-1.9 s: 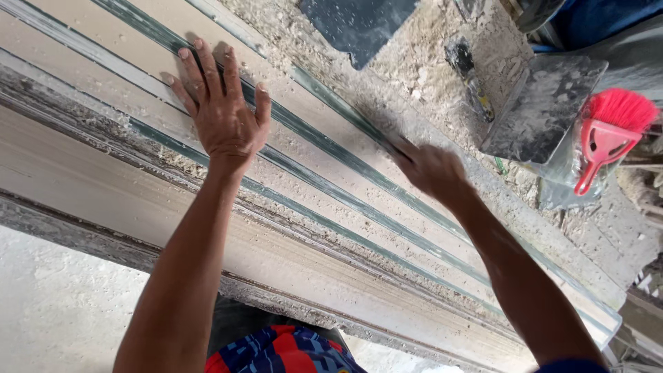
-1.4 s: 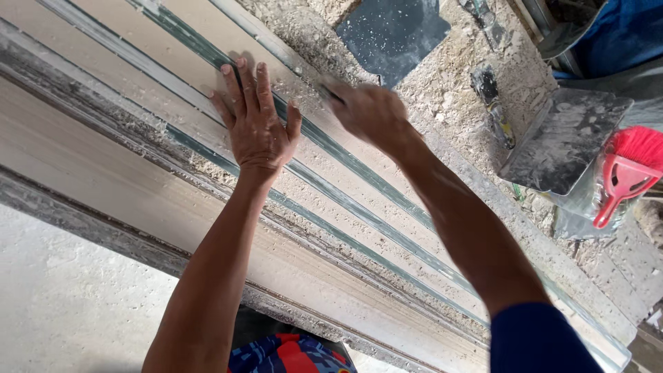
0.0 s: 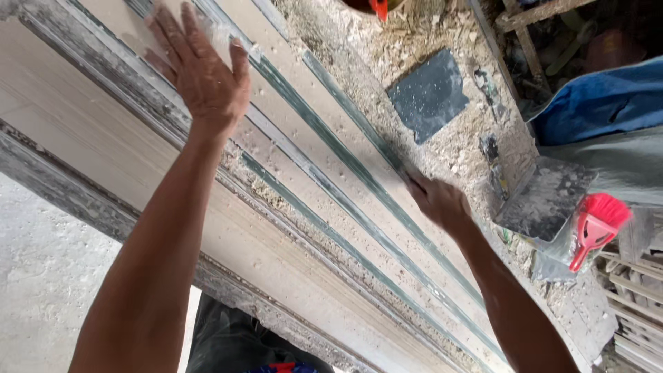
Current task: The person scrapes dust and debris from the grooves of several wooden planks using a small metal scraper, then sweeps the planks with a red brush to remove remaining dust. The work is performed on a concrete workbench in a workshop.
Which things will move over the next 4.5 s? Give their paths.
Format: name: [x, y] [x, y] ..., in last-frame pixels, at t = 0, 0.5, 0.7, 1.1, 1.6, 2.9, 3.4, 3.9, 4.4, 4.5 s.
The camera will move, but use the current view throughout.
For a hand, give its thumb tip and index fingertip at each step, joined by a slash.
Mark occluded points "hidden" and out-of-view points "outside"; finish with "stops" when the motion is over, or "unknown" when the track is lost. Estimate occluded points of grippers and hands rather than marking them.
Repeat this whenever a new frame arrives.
small metal scraper: [411, 181] [329, 86] outside [388, 142] outside [283, 10] [287, 41] [308, 53] outside outside
left hand: [243, 39]/[186, 4] [248, 38]/[194, 8] [246, 42]/[197, 8] [247, 46]/[202, 15] [247, 43]/[200, 9] [258, 38]/outside outside outside outside outside
right hand: [405, 183]/[405, 165] [330, 96]/[328, 73] outside [384, 145]/[380, 131] outside [273, 5]/[278, 4] [284, 50]/[288, 29] [300, 59]/[301, 41] [253, 10]/outside outside

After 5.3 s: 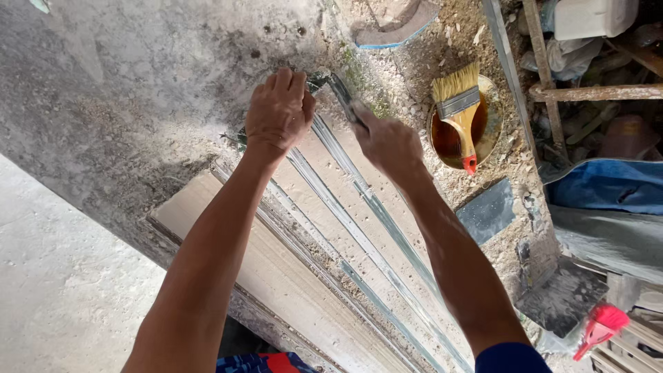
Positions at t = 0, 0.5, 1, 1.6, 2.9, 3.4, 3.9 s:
small metal scraper: [355, 115] [406, 170] [358, 83] [375, 203] [322, 119] [360, 170] [365, 183]
left hand: [309, 85]/[300, 77] [312, 85]/[300, 75] [308, 81]/[302, 72] [301, 69]/[293, 64] [278, 88]/[270, 87] stops
right hand: [356, 126]/[358, 106] [389, 169]/[391, 149] [357, 88]/[351, 75] [381, 219]/[381, 195] [323, 132]/[323, 107] [363, 185]/[364, 166] [364, 191]/[366, 170]

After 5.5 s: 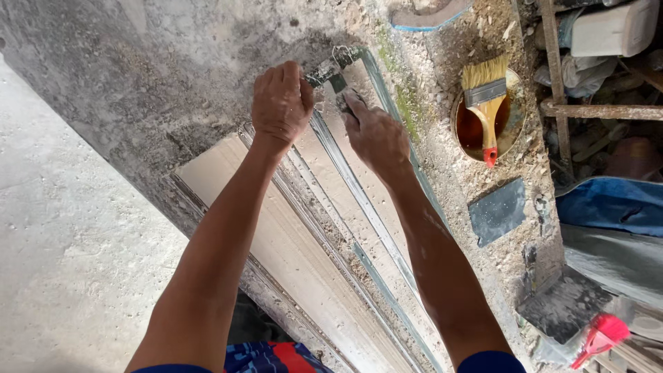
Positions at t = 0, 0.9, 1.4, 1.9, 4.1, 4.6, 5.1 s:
small metal scraper: [347, 102] [409, 262] [387, 234] [412, 267] [418, 294] [437, 327] [370, 207]
right hand: [343, 111]/[347, 91] [409, 281]/[415, 266] [379, 246]/[382, 232] [406, 278]/[409, 258] [414, 306]/[416, 292] [428, 330]/[431, 315] [370, 224]/[368, 205]

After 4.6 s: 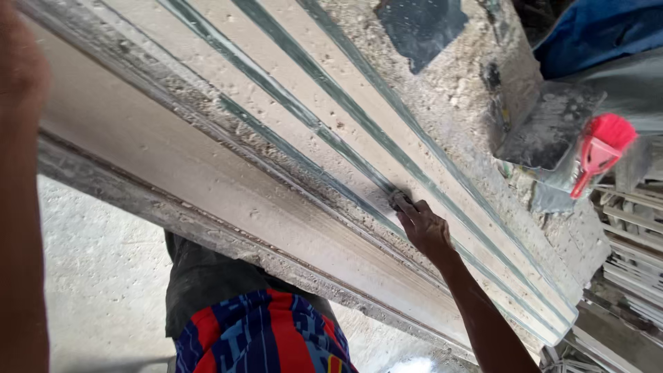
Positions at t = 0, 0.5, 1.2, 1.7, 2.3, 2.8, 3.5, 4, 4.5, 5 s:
small metal scraper: [400, 200] [256, 65] [317, 117] [249, 41] [271, 70] [330, 126] outside [244, 51] [262, 71] [214, 33]
right hand: [392, 208]/[389, 189] [264, 87]/[257, 65] [322, 136]/[319, 117] [262, 65]/[251, 40] [277, 90]/[268, 68] [323, 136]/[317, 114] [202, 9]/outside [254, 75]/[247, 53] [271, 96]/[272, 78] [217, 49]/[212, 28]

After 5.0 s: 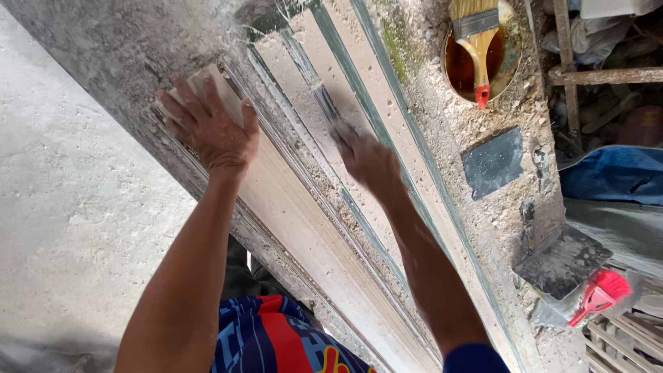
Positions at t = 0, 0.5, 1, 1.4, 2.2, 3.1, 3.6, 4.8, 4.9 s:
small metal scraper: [341, 133] [374, 187] [360, 165] [363, 168] [340, 131] [355, 128] [307, 80] [301, 62] [285, 41]
left hand: [245, 100]/[202, 76] [248, 101]/[205, 77] [245, 103]/[203, 78] [245, 105]/[203, 78] [241, 103]/[199, 77] [250, 109]/[209, 81] stops
right hand: [341, 145]/[339, 127] [370, 196]/[371, 177] [363, 185]/[364, 169] [361, 185]/[363, 167] [339, 149]/[336, 128] [349, 142]/[348, 121] [307, 94]/[302, 73] [299, 85]/[301, 63] [289, 72]/[290, 51]

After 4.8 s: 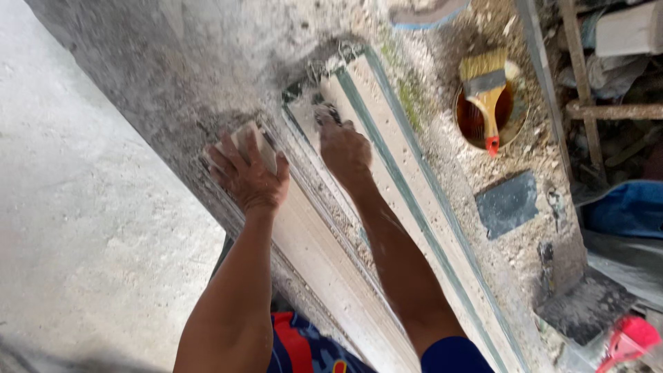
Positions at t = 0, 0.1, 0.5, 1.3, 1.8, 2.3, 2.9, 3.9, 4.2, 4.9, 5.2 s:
small metal scraper: [325, 112] [312, 95] [313, 96] [314, 103] [380, 207] [386, 265] [366, 205] [382, 236] [379, 236] [374, 223] [367, 208]
left hand: [282, 156]/[248, 131] [281, 155]/[246, 130] [280, 156]/[244, 132] [279, 152]/[246, 130] [282, 154]/[247, 130] [281, 149]/[245, 125] [282, 140]/[252, 119] stops
right hand: [323, 132]/[325, 113] [315, 121]/[316, 103] [313, 122]/[318, 104] [309, 113]/[310, 101] [373, 215]/[375, 200] [379, 273]/[378, 251] [363, 220]/[362, 198] [379, 248]/[378, 228] [374, 241]/[375, 222] [371, 236]/[374, 217] [367, 230]/[370, 211]

